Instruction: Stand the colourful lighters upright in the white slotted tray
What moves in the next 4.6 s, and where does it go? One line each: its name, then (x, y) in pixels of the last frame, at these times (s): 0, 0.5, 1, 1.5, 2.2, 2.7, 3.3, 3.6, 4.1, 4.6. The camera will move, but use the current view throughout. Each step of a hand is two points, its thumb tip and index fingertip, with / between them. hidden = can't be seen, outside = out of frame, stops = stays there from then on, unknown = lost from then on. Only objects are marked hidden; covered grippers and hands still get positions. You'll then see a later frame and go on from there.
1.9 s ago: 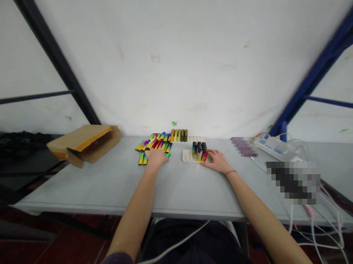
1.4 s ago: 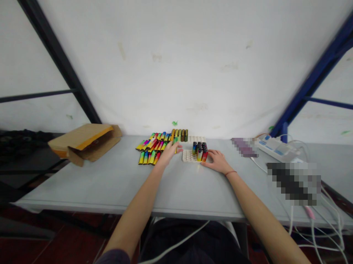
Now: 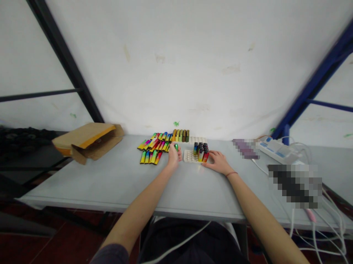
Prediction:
green and yellow lighter: (177, 149) (179, 149) (191, 150) (196, 152) stops
green and yellow lighter: (154, 156) (154, 156) (154, 156) (154, 156) (156, 150) (158, 146) (177, 148) stops
left hand: (174, 141)/(177, 149) (177, 141)/(181, 147) (195, 149)/(195, 146) (195, 151)/(197, 148) (160, 155)/(155, 152) (162, 148)/(160, 148) (177, 142)/(180, 145) (178, 142)/(180, 150) (175, 144)/(178, 150) (175, 146)/(178, 150)

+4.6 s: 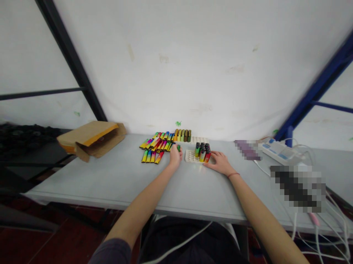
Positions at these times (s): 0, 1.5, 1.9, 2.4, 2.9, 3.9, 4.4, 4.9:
green and yellow lighter: (179, 150) (196, 153) stops
red and yellow lighter: (159, 157) (159, 157) (159, 157) (163, 155) (179, 148) (182, 151) stops
left hand: (176, 145)/(179, 149) (197, 153)/(198, 149) (178, 146)/(178, 147) (164, 157)/(163, 156) (182, 147)/(180, 148) (180, 145)/(182, 151) (179, 145)/(181, 151) (185, 144)/(187, 147)

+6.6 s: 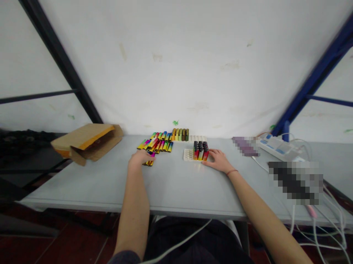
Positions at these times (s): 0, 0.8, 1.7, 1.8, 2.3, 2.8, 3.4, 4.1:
magenta and yellow lighter: (151, 158) (167, 154) (176, 149) (176, 149) (176, 149) (186, 145) (191, 148) (191, 147)
left hand: (155, 160)/(151, 159) (169, 158)/(168, 155) (174, 140)/(177, 151) (173, 142)/(176, 150) (173, 143)/(176, 151) (188, 144)/(189, 142) (190, 146)/(193, 141) (164, 157)/(163, 156)

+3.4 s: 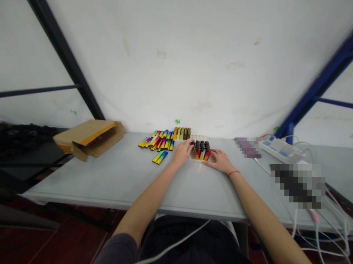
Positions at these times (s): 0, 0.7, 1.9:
left hand: (192, 146)/(194, 140) (164, 156)/(164, 154) unknown

